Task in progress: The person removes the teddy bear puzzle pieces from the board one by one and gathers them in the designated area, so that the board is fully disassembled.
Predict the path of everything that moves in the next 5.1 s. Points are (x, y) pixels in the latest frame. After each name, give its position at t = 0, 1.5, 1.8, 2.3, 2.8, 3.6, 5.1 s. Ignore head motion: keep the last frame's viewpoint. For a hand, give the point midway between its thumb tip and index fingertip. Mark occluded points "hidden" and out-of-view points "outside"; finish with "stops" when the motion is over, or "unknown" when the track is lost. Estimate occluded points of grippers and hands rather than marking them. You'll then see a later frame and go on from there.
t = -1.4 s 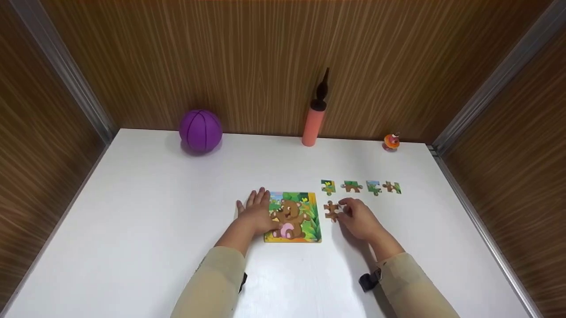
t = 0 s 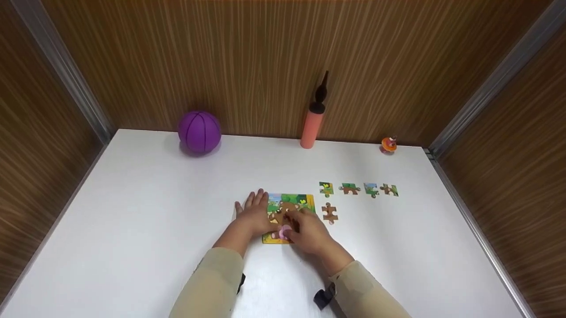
brown and green bear-arm puzzle piece: (275, 216) (275, 216) (279, 215) (298, 214) (325, 213) (354, 213) (355, 212)
right hand: (290, 219) (290, 216) (292, 213) (313, 212) (338, 211) (368, 210) (369, 210)

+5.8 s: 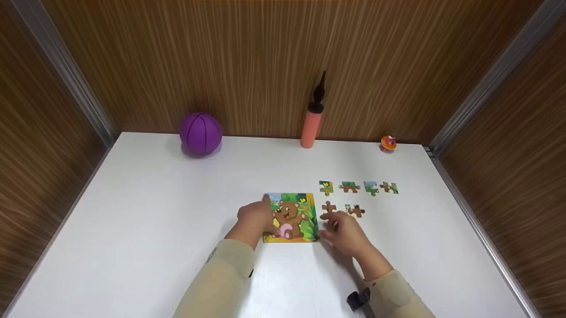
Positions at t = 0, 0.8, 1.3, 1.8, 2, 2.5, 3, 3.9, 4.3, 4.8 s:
green leafy corner puzzle piece: (308, 231) (307, 230) (307, 231) (307, 229) (308, 229) (308, 230) (311, 230) (359, 215) (374, 212) (379, 210)
right hand: (324, 224) (314, 231) (313, 231) (314, 231) (314, 231) (314, 230) (325, 229) (368, 215) (380, 211) (387, 208)

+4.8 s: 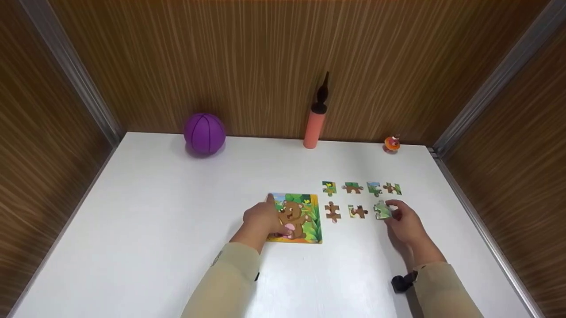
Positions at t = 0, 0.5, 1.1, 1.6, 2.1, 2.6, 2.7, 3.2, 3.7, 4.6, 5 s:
right hand: (390, 209) (391, 210) (390, 210) (369, 207) (339, 213) (309, 224) (306, 226) (303, 229) (302, 228) (304, 228) (315, 225)

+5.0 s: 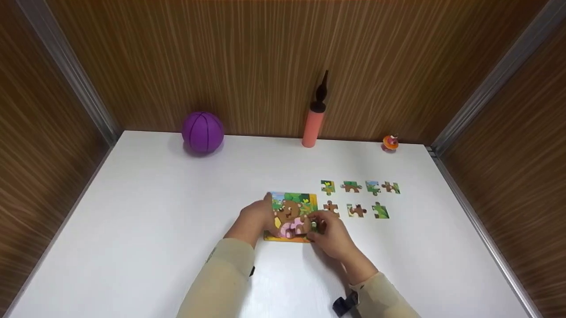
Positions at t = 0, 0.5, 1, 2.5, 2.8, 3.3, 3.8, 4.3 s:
pink and brown bear-belly puzzle piece: (301, 225) (332, 222) (365, 215) (402, 209) stops
right hand: (313, 224) (342, 216) (376, 210) (410, 201) (415, 204) (401, 203) (347, 206) (308, 214)

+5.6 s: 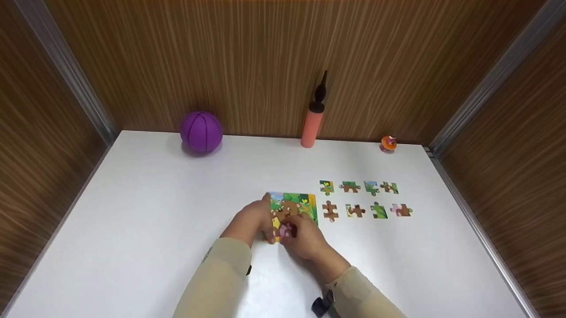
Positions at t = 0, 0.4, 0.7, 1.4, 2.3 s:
yellow and brown bear-foot corner puzzle piece: (276, 229) (277, 226) (276, 227) (299, 228) (334, 237)
right hand: (287, 228) (287, 226) (286, 226) (310, 228) (345, 238)

